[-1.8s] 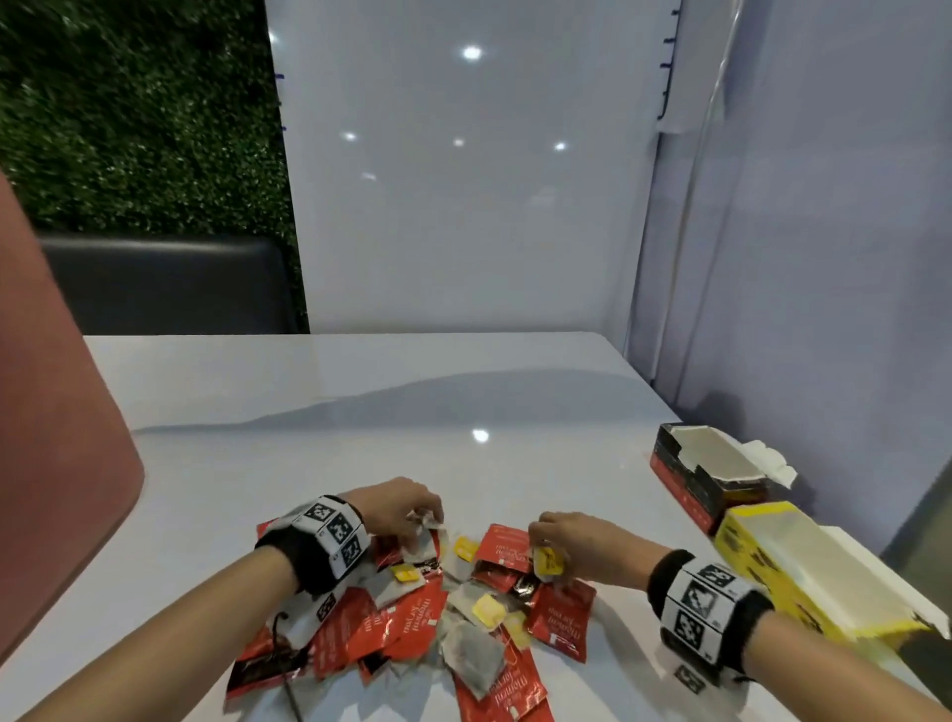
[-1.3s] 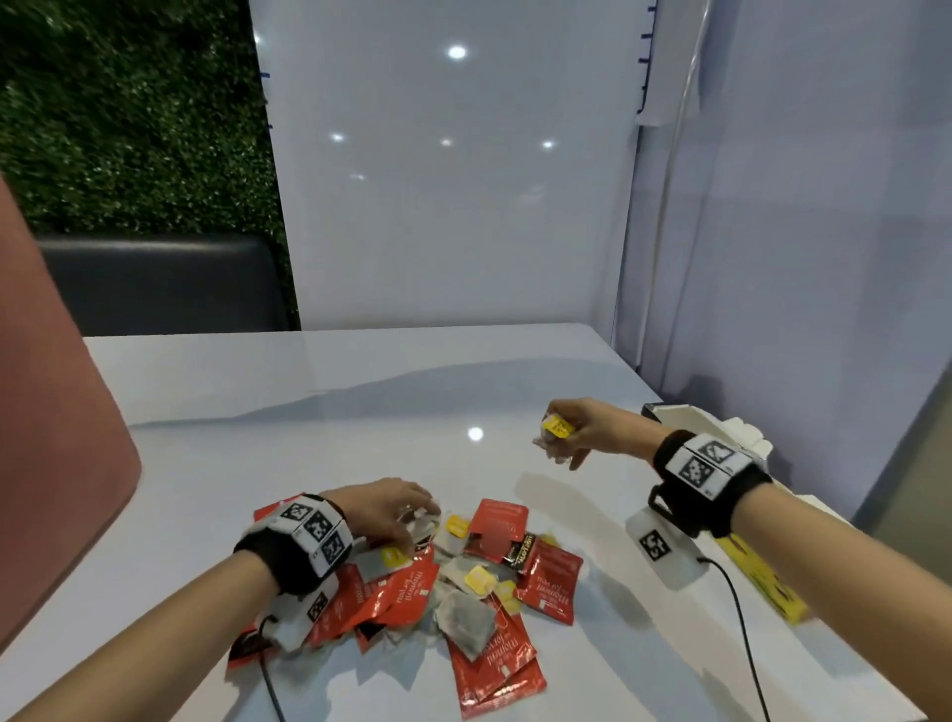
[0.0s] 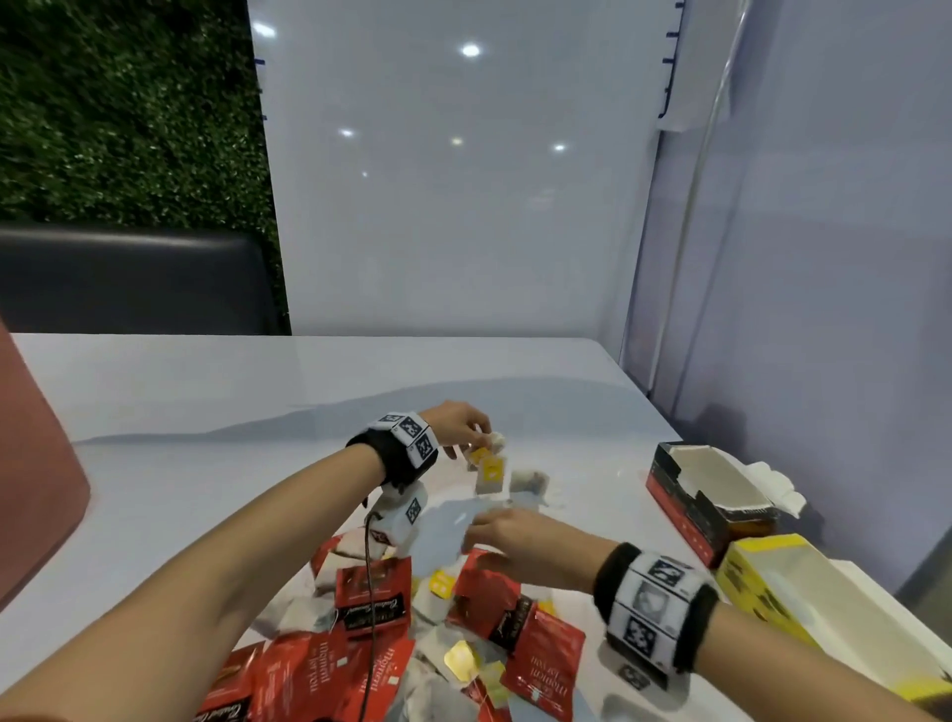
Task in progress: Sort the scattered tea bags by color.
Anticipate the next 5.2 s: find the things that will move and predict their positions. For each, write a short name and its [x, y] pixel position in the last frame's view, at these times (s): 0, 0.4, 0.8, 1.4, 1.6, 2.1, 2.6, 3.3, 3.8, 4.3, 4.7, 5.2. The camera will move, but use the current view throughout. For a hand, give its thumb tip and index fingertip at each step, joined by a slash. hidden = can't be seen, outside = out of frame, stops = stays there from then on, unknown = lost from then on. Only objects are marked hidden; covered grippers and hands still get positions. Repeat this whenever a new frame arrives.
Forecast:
pair of yellow-tagged tea bags: [486, 463] [498, 505] [498, 505] [498, 505] [498, 505] [498, 505] [498, 505] [498, 505] hidden hidden hidden hidden
white tea bag: [434, 592] [431, 595] [434, 597] [467, 528] [476, 515] [498, 478] [515, 461] hidden hidden hidden hidden hidden
yellow-tagged tea bag: hidden [359, 542] [377, 543] [372, 540] [367, 539] [354, 536] [276, 531] [439, 442] [462, 470] stops
small stack of red tea packets: [488, 598] [488, 598] [488, 598] [488, 598] [488, 598] [488, 598] [488, 598] [488, 598] [513, 632] [518, 589] [546, 492] [369, 435]
pair of red tea packets: [373, 595] [373, 595] [373, 595] [373, 595] [373, 595] [373, 595] [373, 595] [373, 595] [373, 595] [372, 582] [360, 561] [323, 446]
left hand: [489, 440]/[489, 442] [371, 502]/[399, 483] [351, 560]/[369, 534] [362, 566]/[381, 521] [362, 572]/[381, 521] [360, 540]/[366, 529] [263, 527]/[272, 536] [416, 436]/[423, 437] [486, 468]/[485, 447] [384, 567]/[381, 488] [373, 556]/[366, 527] [336, 438]/[353, 440]
right hand: [477, 558]/[463, 549] [438, 597]/[425, 569] [440, 626]/[430, 590] [469, 540]/[460, 528] [465, 587]/[466, 570] [488, 472]/[486, 464] [503, 453]/[498, 454] [524, 595]/[496, 539] [542, 660]/[488, 589] [527, 579]/[520, 569] [555, 484]/[557, 472] [384, 435]/[377, 428]

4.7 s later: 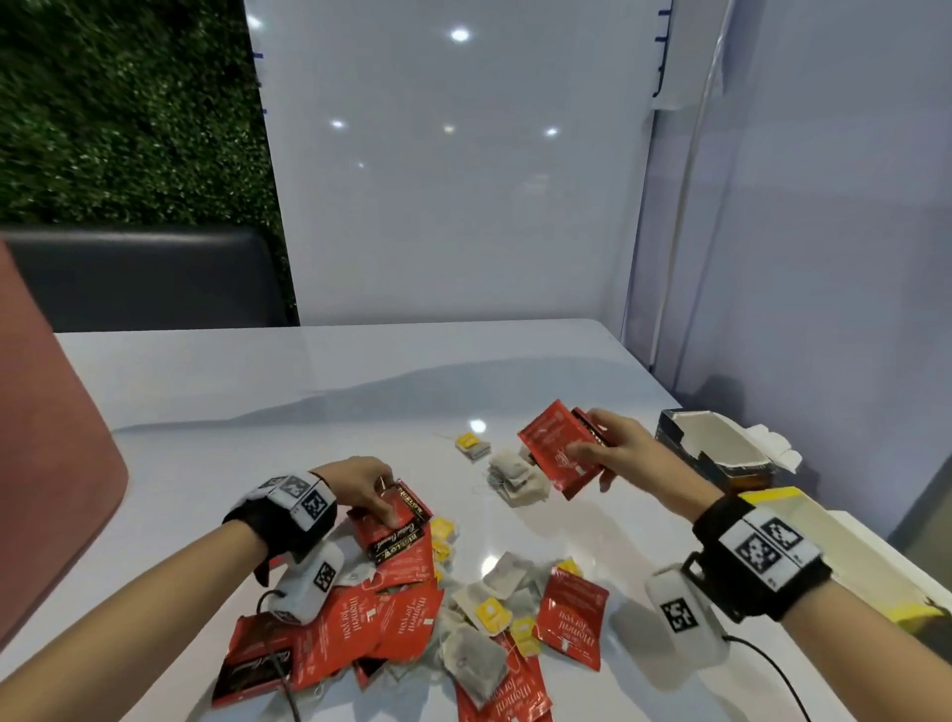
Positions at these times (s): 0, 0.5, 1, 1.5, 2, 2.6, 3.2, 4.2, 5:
small stack of red tea packets: [562, 447] [394, 403] [256, 455] [289, 472] [289, 472] [289, 472] [289, 472] hidden hidden
pair of red tea packets: [391, 521] [354, 414] [256, 457] [292, 476] [292, 476] [292, 476] hidden hidden hidden
red tea packet: [281, 537] [281, 537] [281, 537] [281, 537] [286, 542] [257, 642] [214, 486] [244, 504] [244, 504]
red and black tea packet: [254, 659] [254, 659] [254, 659] [254, 659] [254, 659] [260, 680] [245, 509] hidden hidden
red tea packet: [571, 615] [571, 615] [571, 615] [571, 615] [585, 625] [487, 510] [409, 553] [309, 467] [320, 484]
red tea packet: [405, 563] [405, 563] [405, 563] [405, 563] [405, 563] [405, 563] [386, 553] [308, 473] hidden
white tea bag: hidden hidden [314, 572] [314, 572] [314, 572] [314, 572] [314, 572] [314, 572] [330, 547]
yellow-tagged tea bag: hidden hidden hidden hidden hidden hidden hidden [430, 535] [435, 559]
left hand: [399, 523]/[389, 498] [362, 411]/[376, 414] [261, 454]/[261, 456] [282, 464]/[258, 439] [299, 548]/[264, 516] [264, 646]/[271, 604] [222, 494]/[216, 483] [250, 573]/[265, 551] [344, 558]/[345, 538]
right hand: [568, 447]/[568, 436] [406, 408]/[398, 403] [514, 543]/[491, 511] [563, 609]/[529, 544] [586, 626]/[585, 569] [490, 511]/[494, 485] [406, 544]/[399, 526] [316, 452]/[327, 454] [441, 579]/[431, 554]

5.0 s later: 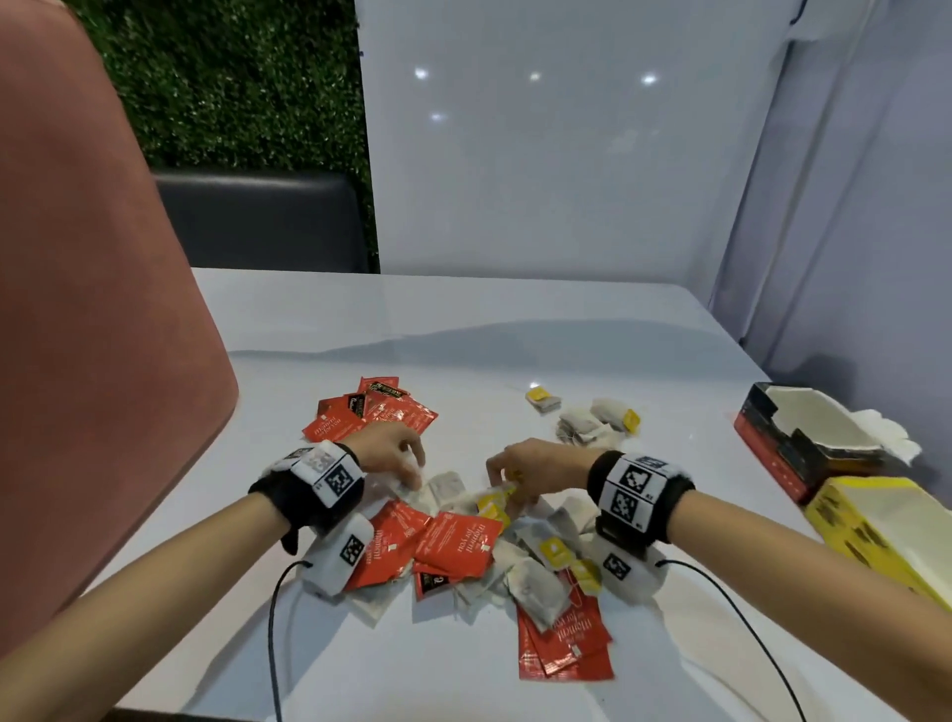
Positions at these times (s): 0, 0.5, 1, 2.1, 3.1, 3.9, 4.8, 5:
white tea bag: [408, 473] [433, 391] [493, 380] hidden hidden hidden hidden hidden
yellow-tagged tea bag: [506, 496] [607, 394] [620, 418] hidden hidden hidden hidden hidden
pair of yellow-tagged tea bags: [599, 527] [599, 527] [599, 527] [619, 396] [606, 424] hidden hidden hidden
yellow-tagged tea bag: hidden [485, 506] [485, 506] [485, 506] [487, 430] [559, 408] hidden hidden
yellow-tagged tea bag: hidden [551, 550] [551, 550] [551, 550] [581, 556] [683, 430] [544, 416] [548, 423]
left hand: [421, 484]/[422, 466] [455, 391]/[453, 386] [515, 381]/[511, 376] [497, 485]/[465, 451] [484, 417]/[488, 404] [572, 411]/[553, 410] [429, 583]/[413, 491] [418, 572]/[420, 503]
right hand: [508, 515]/[500, 492] [608, 392]/[613, 382] [638, 558]/[564, 491] [614, 408]/[609, 394] [605, 587]/[562, 538] [682, 452]/[687, 433] [539, 426]/[527, 392] [448, 557]/[441, 504]

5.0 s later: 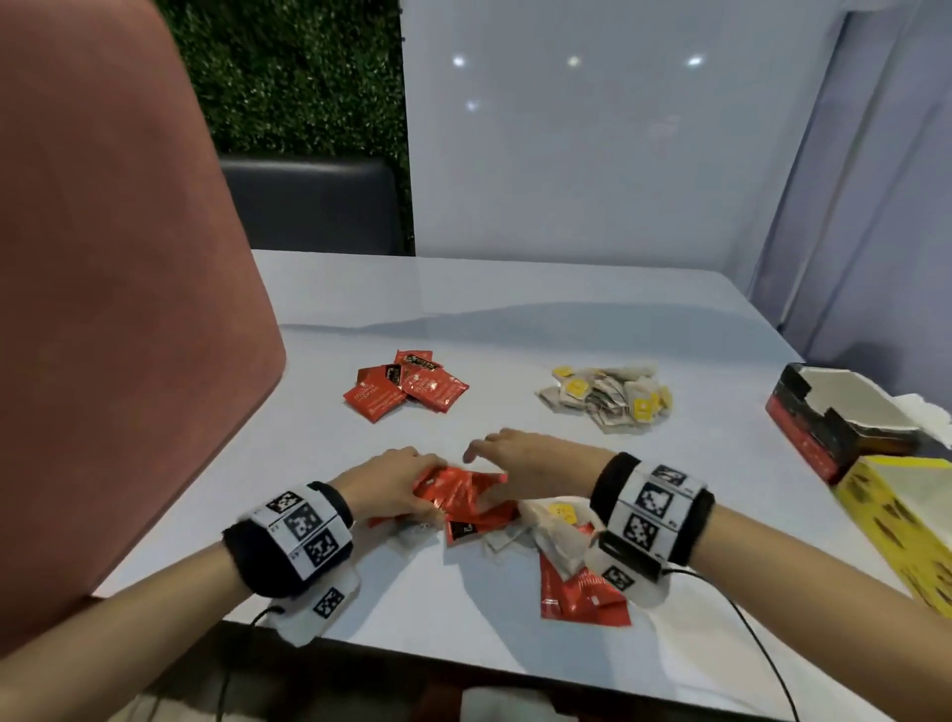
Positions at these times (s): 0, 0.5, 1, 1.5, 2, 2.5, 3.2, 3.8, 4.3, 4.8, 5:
bunch of red tea packets: [431, 488] [415, 465] [334, 460] [292, 401] [360, 347] [384, 368] stops
pair of red tea packets: [479, 499] [472, 488] [480, 385] [411, 372] [427, 378] hidden hidden hidden hidden hidden hidden
stack of red tea packets: [580, 597] [580, 597] [580, 597] [580, 597] [580, 597] [580, 597] [593, 549] [588, 430] [641, 374] [707, 348] [643, 317]
bunch of yellow-tagged tea bags: hidden [395, 516] [395, 516] [395, 516] [395, 516] [395, 516] [395, 516] [419, 527] [427, 476] [581, 381] [580, 386]
left hand: [448, 521]/[451, 463] [413, 484]/[431, 463] [354, 475]/[354, 434] [315, 427]/[317, 396] [355, 357]/[356, 354] [405, 353]/[356, 330] [419, 476]/[427, 424] [427, 532]/[433, 504] [421, 477]/[436, 462] [596, 365]/[578, 377] [558, 366]/[532, 354]
right hand: [476, 508]/[470, 462] [471, 490]/[474, 479] [478, 379]/[480, 370] [408, 351]/[415, 352] [498, 438]/[494, 423] [576, 572]/[606, 536] [592, 551]/[595, 515] [600, 432]/[594, 413] [650, 382]/[640, 365] [724, 367]/[709, 352] [659, 336]/[648, 321]

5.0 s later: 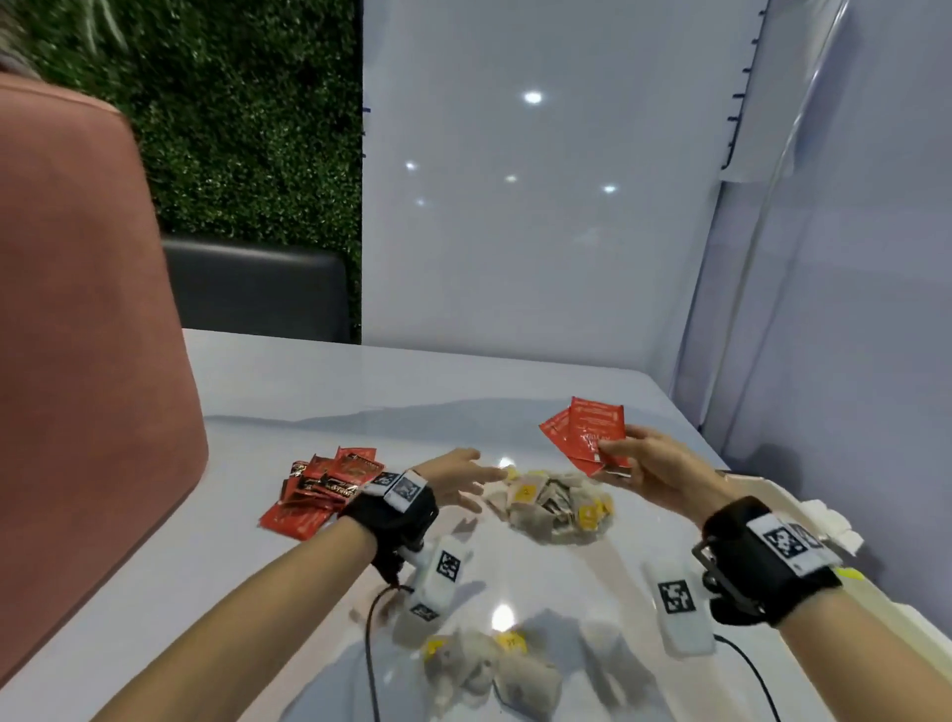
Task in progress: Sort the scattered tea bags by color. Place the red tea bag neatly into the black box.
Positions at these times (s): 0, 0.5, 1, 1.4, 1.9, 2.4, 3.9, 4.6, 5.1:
black and red tea box: [773, 499] [773, 499] [773, 499] [773, 499] [773, 499] [773, 499] [743, 531] [640, 525] [585, 649]
stack of red tea packets: [585, 433] [363, 464] [361, 480] [361, 480] [361, 480] hidden hidden hidden hidden
bunch of white tea bags: [458, 665] [458, 665] [468, 657] [458, 636] [449, 618] [488, 475] hidden hidden hidden
pair of yellow-tagged tea bags: [524, 676] [524, 676] [524, 676] [512, 675] [561, 506] [571, 488] hidden hidden hidden
pile of red tea packets: hidden hidden [336, 510] [336, 510] [336, 510] [336, 510] [390, 544] [402, 702] [448, 699]
left hand: [505, 476]/[478, 460] [360, 625]/[356, 567] [456, 669]/[438, 596] [442, 653]/[442, 625] [442, 637]/[439, 624] [482, 496]/[485, 485] [388, 575]/[389, 502] outside/[424, 603] outside/[463, 597]
right hand: [599, 450]/[588, 434] [379, 478]/[379, 474] [434, 515]/[426, 502] [520, 721]/[510, 643] [560, 507]/[556, 495] [576, 467]/[575, 445] [728, 520]/[730, 505] [643, 567]/[637, 549] outside/[608, 698]

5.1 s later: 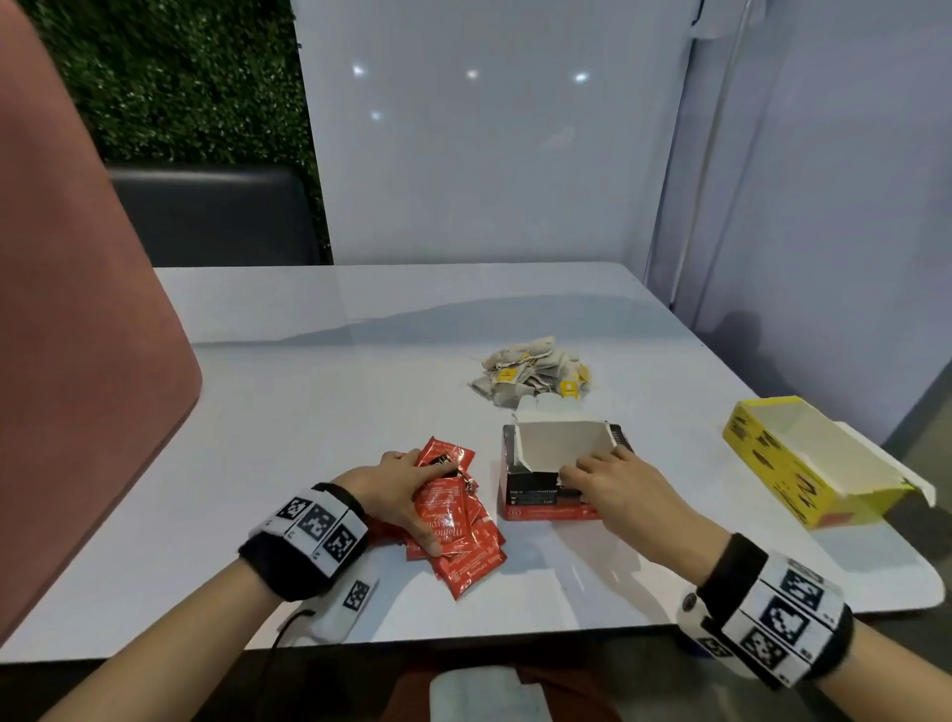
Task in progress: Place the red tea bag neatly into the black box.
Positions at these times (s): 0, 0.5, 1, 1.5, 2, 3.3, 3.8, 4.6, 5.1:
pile of red tea packets: [451, 518] [437, 518] [398, 510] stops
red Bigelow tea packet: hidden hidden [416, 499] [422, 541] [442, 493] [373, 521] [334, 511] [369, 521] [382, 503]
red Bigelow tea packet: hidden hidden [439, 480] [479, 458] [448, 477] [374, 509] [333, 502] [368, 512] [379, 492]
red Bigelow tea packet: hidden hidden hidden hidden hidden hidden [458, 548] [483, 518] [440, 479]
left hand: [441, 552]/[458, 456] [438, 483]/[440, 451] [424, 479]/[419, 458] [430, 558]/[456, 533] [420, 511]/[454, 463] [393, 492]/[417, 452] [350, 482]/[364, 443] [391, 493]/[397, 459] [433, 494]/[445, 465]
right hand: [621, 531]/[585, 508] [483, 525]/[473, 505] [424, 491]/[441, 474] [506, 459]/[472, 449] [448, 545]/[444, 464] [421, 551]/[383, 481] [469, 580]/[453, 520] [502, 524]/[499, 447] [447, 503]/[463, 445]

